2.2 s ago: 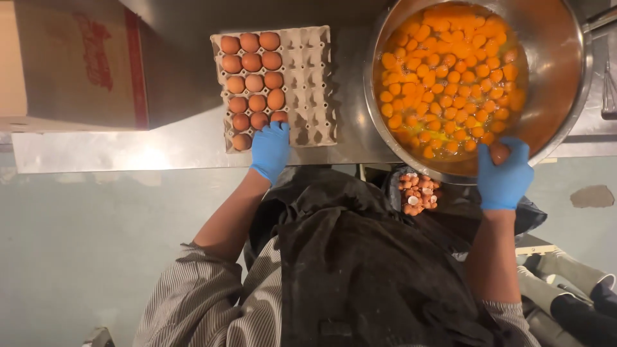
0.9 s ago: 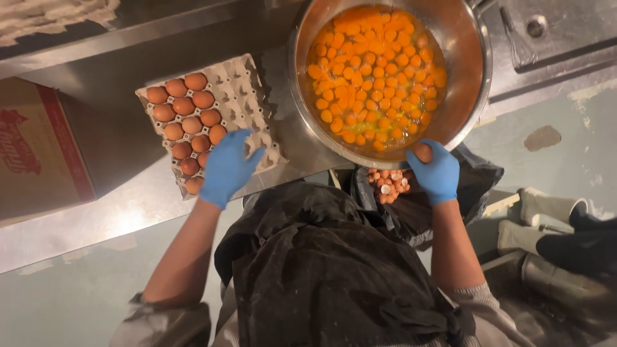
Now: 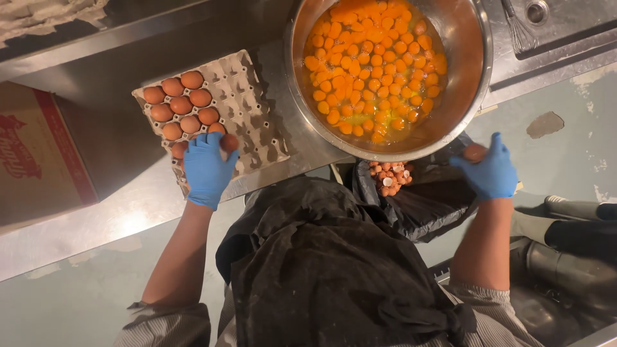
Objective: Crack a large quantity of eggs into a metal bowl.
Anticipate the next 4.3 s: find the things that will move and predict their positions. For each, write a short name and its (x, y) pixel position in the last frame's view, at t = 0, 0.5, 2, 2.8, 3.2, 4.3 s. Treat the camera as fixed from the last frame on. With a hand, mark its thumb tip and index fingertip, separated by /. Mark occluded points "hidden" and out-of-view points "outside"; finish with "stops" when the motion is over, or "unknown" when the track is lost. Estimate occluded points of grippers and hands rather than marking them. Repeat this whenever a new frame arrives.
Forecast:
brown egg: (229, 143) (366, 146) hidden hidden hidden hidden
brown egg: (216, 129) (216, 129) (360, 150) (429, 117) (488, 132) hidden
brown egg: (208, 116) (208, 116) (208, 116) (208, 116) (210, 114) (433, 120)
left hand: (237, 151)/(220, 138) (359, 160)/(348, 136) (344, 144)/(357, 144) (222, 129)/(208, 109) (219, 125)/(203, 109) (224, 117)/(207, 96)
right hand: (458, 150)/(494, 133) (361, 150)/(368, 127) (381, 163)/(402, 126) (413, 114)/(431, 105) (469, 125)/(489, 116) (420, 117)/(439, 107)

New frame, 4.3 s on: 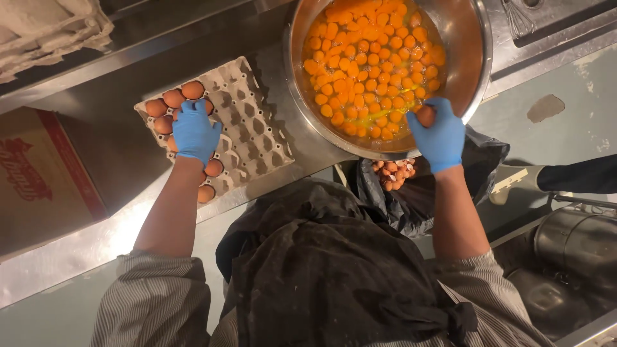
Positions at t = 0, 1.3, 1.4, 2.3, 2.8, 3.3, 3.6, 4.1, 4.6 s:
brown egg: (205, 106) (402, 148) (414, 146) (468, 161) hidden hidden hidden hidden hidden
brown egg: (193, 90) (193, 90) (193, 90) (207, 96) (401, 137) (412, 124) (445, 111) hidden hidden
brown egg: (204, 194) (204, 194) (204, 194) (204, 194) (204, 194) (211, 187) (215, 182) (224, 173) (418, 140)
left hand: (218, 122)/(200, 102) (265, 126)/(252, 109) (223, 115)/(202, 98) (211, 107)/(200, 94) (311, 158)/(304, 132) (227, 196)/(215, 183) (216, 196)/(213, 186) (230, 185)/(220, 164) (276, 170)/(263, 148)
right hand: (412, 113)/(431, 103) (397, 140)/(410, 128) (404, 145)/(417, 133) (451, 160)/(488, 140) (384, 140)/(395, 121) (400, 121)/(416, 112) (429, 108)/(447, 100) (420, 148)/(450, 124) (402, 138)/(414, 128)

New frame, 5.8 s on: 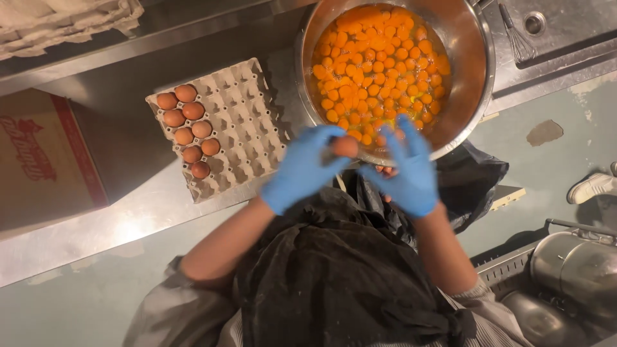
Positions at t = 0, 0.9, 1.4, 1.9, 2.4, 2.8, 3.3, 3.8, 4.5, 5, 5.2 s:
brown egg: (344, 147) (418, 117) (432, 176) hidden hidden hidden hidden hidden hidden hidden hidden
brown egg: (200, 170) (199, 170) (245, 151) (410, 145) (411, 120) (469, 156) hidden hidden hidden hidden hidden
brown egg: (210, 147) (210, 147) (210, 147) (210, 147) (210, 147) (232, 134) (415, 150) (416, 129) hidden hidden hidden
brown egg: (192, 154) (192, 154) (192, 154) (192, 154) (192, 154) (192, 154) (192, 154) (191, 161) (302, 138) (422, 150) (440, 142)
left hand: (345, 159)/(336, 131) (207, 183)/(195, 163) (251, 163)/(237, 146) (279, 150)/(268, 129) (201, 152)/(198, 145) (239, 147)/(224, 132) (313, 152)/(302, 128) (190, 165)/(188, 156) (303, 151)/(296, 126) (257, 141)/(247, 122) (205, 144)/(194, 125)
right hand: (372, 163)/(388, 129) (401, 117)/(419, 109) (427, 155)/(457, 131) (398, 141)/(409, 134) (401, 118)/(416, 115) (448, 152)/(477, 133) (398, 149)/(411, 136) (399, 128)/(417, 123) (407, 152)/(436, 121) (412, 145)/(422, 141) (424, 138)/(437, 131)

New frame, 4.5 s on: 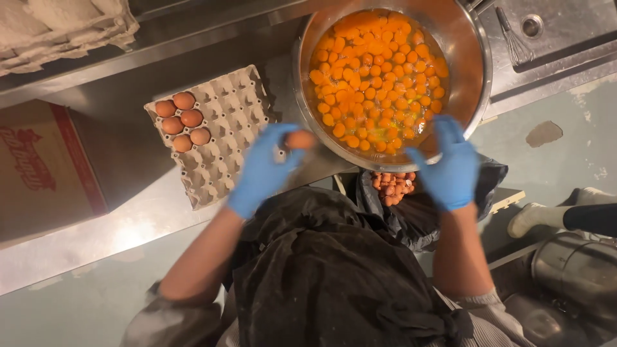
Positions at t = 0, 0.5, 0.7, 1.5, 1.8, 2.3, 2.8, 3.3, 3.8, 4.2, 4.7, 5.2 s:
brown egg: (299, 140) (420, 150) (438, 142) (430, 115) (475, 165) hidden hidden hidden hidden hidden hidden hidden
pale brown egg: (201, 136) (201, 136) (201, 136) (197, 136) (263, 128) (431, 153) (408, 141) (482, 150) hidden hidden hidden hidden
light brown egg: (182, 143) (182, 143) (182, 143) (182, 143) (182, 143) (182, 143) (177, 151) (186, 147) (378, 149) (418, 143) (449, 128) hidden
brown egg: (192, 118) (192, 118) (192, 118) (192, 118) (192, 118) (192, 118) (192, 118) (192, 118) (192, 118) (192, 118) (193, 121) (365, 149)
left hand: (301, 153)/(293, 128) (256, 143)/(246, 124) (205, 147)/(194, 128) (202, 143)/(188, 130) (268, 140)/(256, 123) (324, 155)/(320, 135) (192, 159)/(187, 142) (199, 153)/(186, 138) (360, 156)/(356, 137) (204, 132)/(188, 116) (198, 129)/(185, 114) (361, 161)/(355, 133)
right hand: (403, 152)/(432, 122) (409, 145)/(419, 141) (421, 138)/(433, 131) (416, 114)/(433, 110) (454, 154)/(479, 148) (411, 153)/(427, 142) (396, 141)/(413, 130) (460, 149)/(488, 138) (368, 158)/(376, 133) (403, 145)/(420, 134) (428, 125)/(447, 122) (371, 164)/(395, 131)

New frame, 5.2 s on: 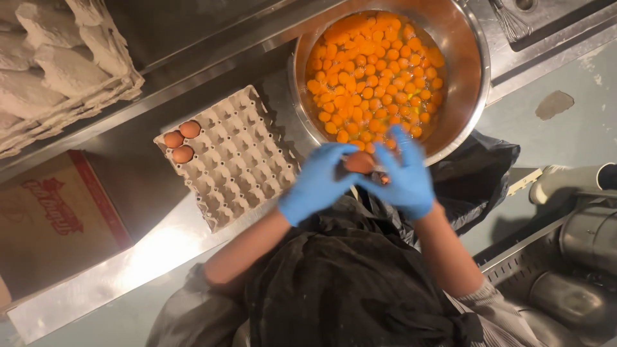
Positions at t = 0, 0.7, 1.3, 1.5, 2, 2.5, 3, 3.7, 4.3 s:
brown egg: (360, 162) (430, 123) hidden hidden hidden hidden hidden hidden hidden
brown egg: (190, 129) (213, 130) (238, 132) (347, 151) (426, 148) (446, 113) hidden hidden hidden
brown egg: (182, 153) (182, 153) (182, 153) (182, 153) (184, 152) (186, 151) (330, 147) (431, 127) (501, 147)
brown egg: (174, 139) (174, 139) (174, 139) (174, 139) (174, 139) (174, 139) (174, 139) (174, 144) (161, 145)
left hand: (357, 175)/(348, 147) (200, 140)/(190, 119) (244, 142)/(236, 126) (343, 159)/(337, 135) (193, 156)/(190, 139) (184, 162)/(180, 147) (332, 160)/(327, 133) (178, 159)/(165, 134) (170, 151)/(155, 144)
right hand: (369, 175)/(388, 140) (413, 124)/(434, 114) (450, 148)/(482, 132) (373, 171)/(387, 135) (410, 148)/(426, 138) (433, 112)/(450, 102) (376, 163)/(391, 123) (416, 130)/(435, 120) (483, 138)/(501, 132)

